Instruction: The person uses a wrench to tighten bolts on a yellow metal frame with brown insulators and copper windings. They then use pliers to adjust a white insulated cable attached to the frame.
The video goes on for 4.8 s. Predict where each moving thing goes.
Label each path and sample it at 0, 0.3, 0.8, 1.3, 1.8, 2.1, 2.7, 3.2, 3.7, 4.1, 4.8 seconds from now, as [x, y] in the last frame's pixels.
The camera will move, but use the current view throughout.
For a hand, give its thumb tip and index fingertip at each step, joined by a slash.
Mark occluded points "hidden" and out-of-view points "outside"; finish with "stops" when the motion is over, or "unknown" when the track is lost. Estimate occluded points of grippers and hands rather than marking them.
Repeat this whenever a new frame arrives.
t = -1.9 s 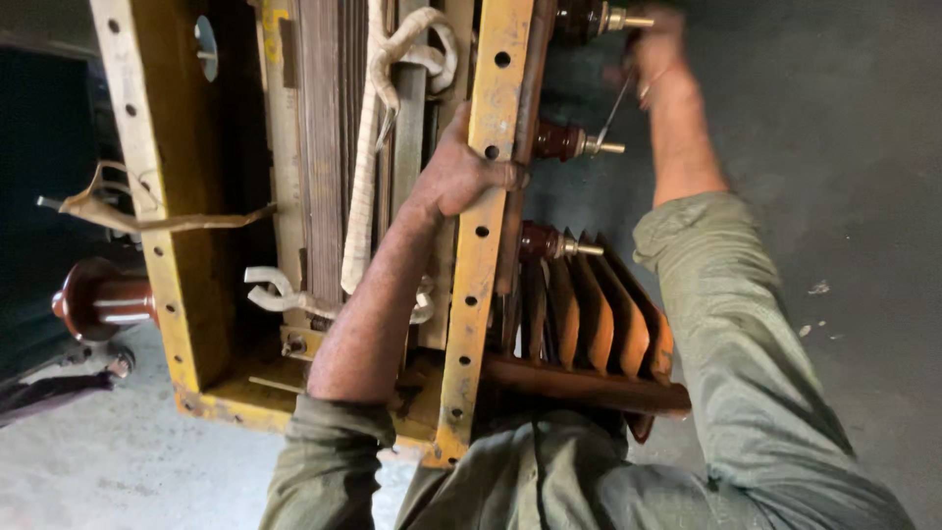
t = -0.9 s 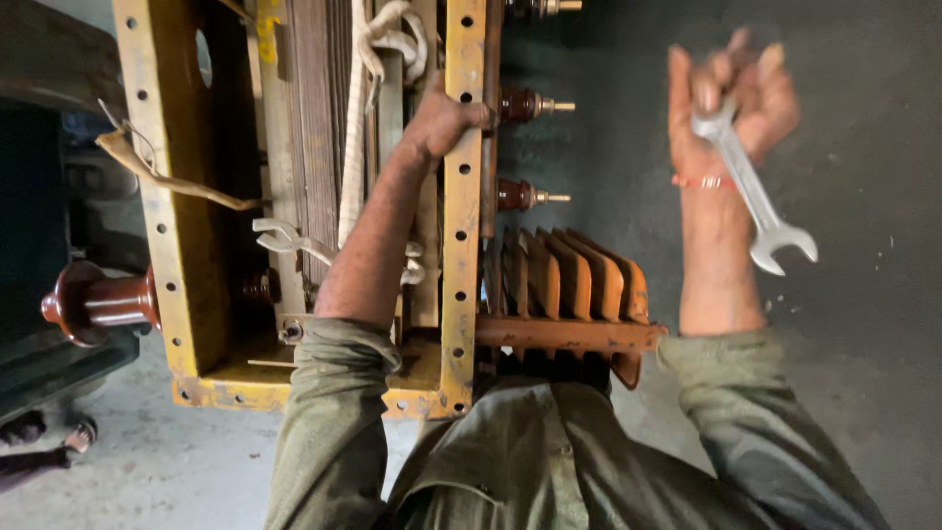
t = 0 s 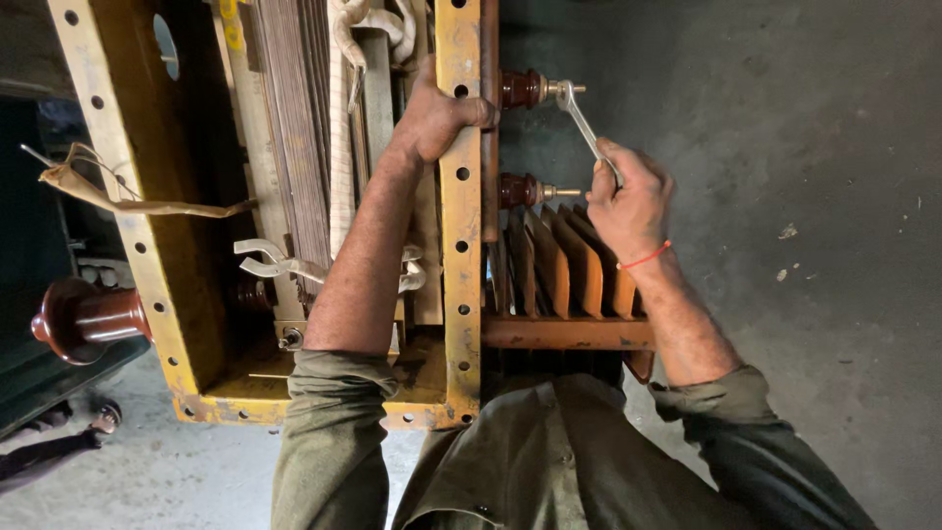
silver open-ended wrench: [590, 137] [594, 102] [614, 84] [572, 170] [571, 132] [575, 126] [595, 73] outside [580, 135] [567, 118] [651, 71]
left hand: [485, 113]/[460, 62] [489, 111]/[459, 68] [491, 110]/[461, 58] [490, 106]/[473, 55] [482, 104]/[471, 45] [480, 102]/[476, 49] [484, 102]/[472, 36] [485, 99]/[482, 41] [482, 98]/[481, 42] [488, 106]/[476, 49] [487, 96]/[482, 43]
right hand: [603, 160]/[600, 139] [607, 93]/[594, 87] [614, 88]/[616, 69] [570, 187]/[575, 148] [580, 177]/[578, 141] [585, 131]/[589, 91] outside outside [594, 147]/[592, 138] [580, 153]/[576, 145] [725, 27]/[689, 44]

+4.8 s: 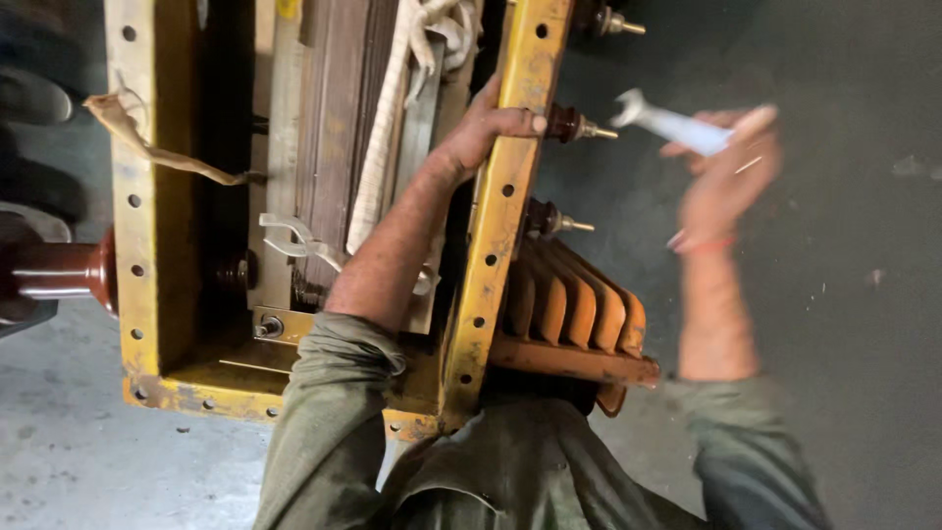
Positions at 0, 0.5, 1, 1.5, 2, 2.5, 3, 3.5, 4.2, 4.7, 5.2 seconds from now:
silver open-ended wrench: [689, 132] [601, 160] [601, 162] [600, 164] [611, 54] [660, 147] [601, 148] [658, 75] [606, 149] [617, 67] [609, 161]
right hand: [763, 111]/[724, 117] [611, 190]/[607, 175] unknown

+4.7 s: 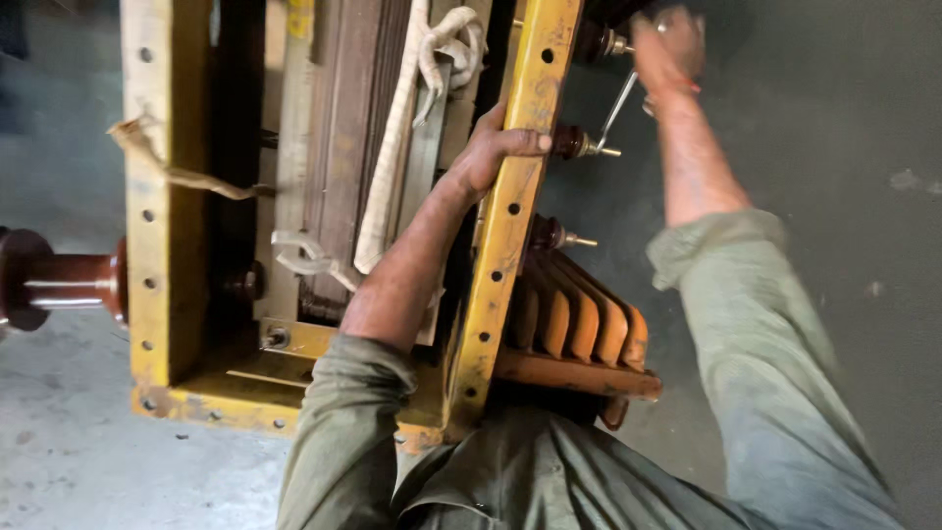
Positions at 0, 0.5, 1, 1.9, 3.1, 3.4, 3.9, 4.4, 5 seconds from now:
silver open-ended wrench: [620, 100] [614, 194] [649, 137] [610, 196] [665, 159] [615, 196] [605, 188] [609, 174] [644, 98]
left hand: [541, 141]/[540, 105] [535, 142]/[537, 102] [536, 156]/[535, 112] [535, 137]/[538, 102] [538, 134]/[540, 97] [537, 136]/[537, 99] [535, 139]/[535, 103] [537, 150]/[530, 107] [563, 86]/[509, 16]
right hand: [655, 17]/[651, 30] [625, 219]/[623, 200] [689, 73]/[643, 99] [621, 223]/[624, 207] [704, 167]/[684, 162] [624, 219]/[622, 203] [615, 220]/[613, 204] [650, 181]/[618, 207] [685, 39]/[677, 59]

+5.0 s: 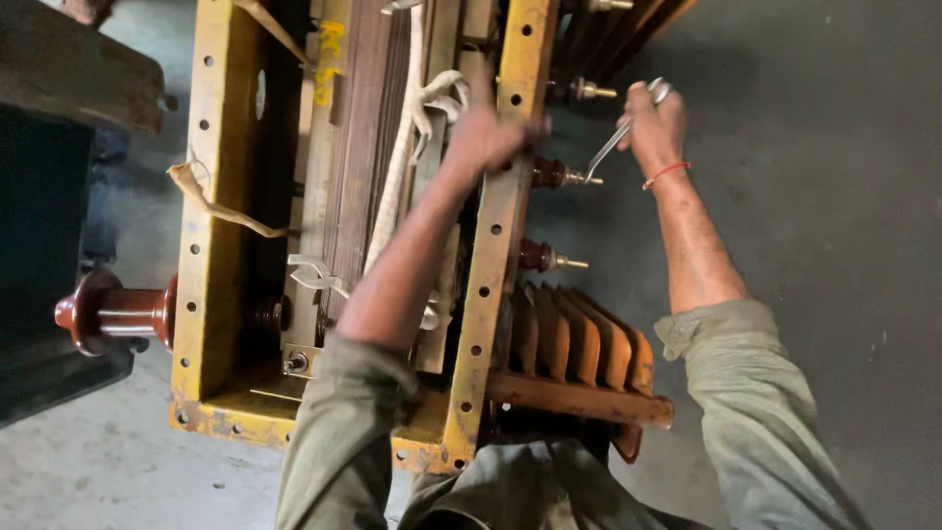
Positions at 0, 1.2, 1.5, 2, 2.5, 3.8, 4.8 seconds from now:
silver open-ended wrench: [620, 134] [613, 64] [589, 140] [601, 127] [609, 77] hidden [593, 120]
left hand: [539, 127]/[492, 78] [537, 86]/[532, 78] [542, 89]/[537, 84] [536, 83]/[535, 90] [542, 96]/[535, 86] [543, 83]/[537, 68] [542, 76]/[539, 66]
right hand: [647, 81]/[644, 99] outside [586, 119]/[573, 128] [598, 142]/[601, 139] outside unknown

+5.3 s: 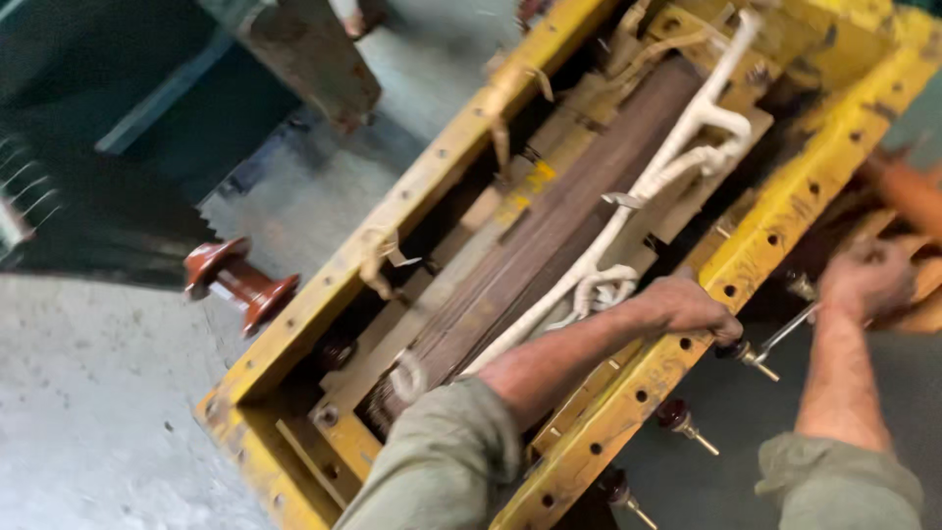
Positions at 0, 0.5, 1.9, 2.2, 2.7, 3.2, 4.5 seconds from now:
silver open-ended wrench: [796, 321] outside [777, 301] [922, 375] [751, 393] [786, 319] [761, 390]
left hand: [724, 332]/[696, 319] [709, 303]/[702, 298] [713, 317]/[701, 279] [703, 316]/[696, 293] [696, 323]/[691, 323] [709, 337]/[693, 312] [721, 323]/[705, 302]
right hand: [872, 226]/[867, 241] outside [881, 255]/[873, 264] outside/[931, 362] [756, 409]/[760, 392] [859, 274]/[835, 285] [798, 406]/[761, 414]

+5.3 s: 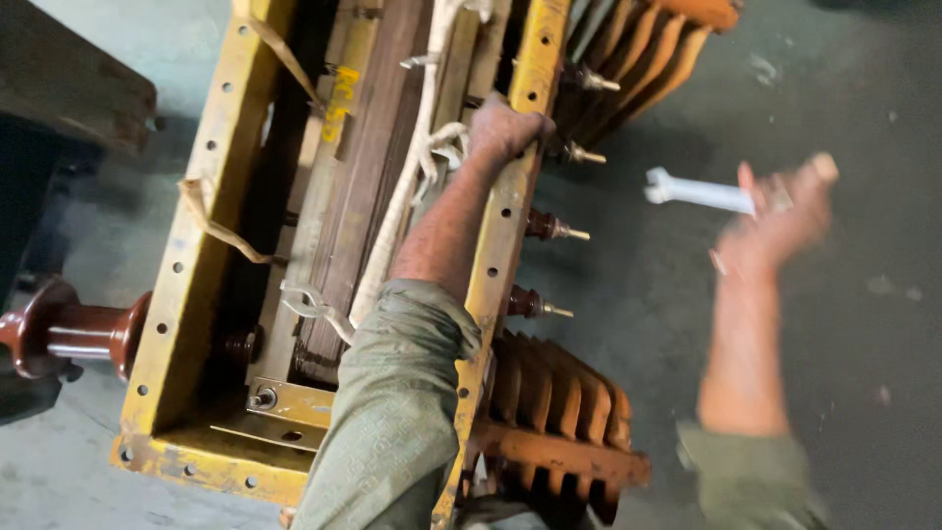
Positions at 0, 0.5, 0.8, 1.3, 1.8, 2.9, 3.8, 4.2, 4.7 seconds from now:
silver open-ended wrench: [712, 194] outside outside [874, 378] [773, 123] [628, 69] [628, 84] [628, 89] [611, 52]
left hand: [546, 116]/[506, 100] [503, 208]/[470, 204] [486, 251]/[447, 245] [491, 237]/[434, 242] [529, 82]/[479, 57] [558, 74]/[539, 56] [557, 74]/[524, 45] [561, 79]/[532, 55] [558, 77]/[525, 53]
right hand: [823, 170]/[793, 195] [782, 515]/outside [868, 498]/[862, 519] [928, 349]/[915, 357] [823, 116]/[792, 124] [638, 79]/[629, 92] unknown

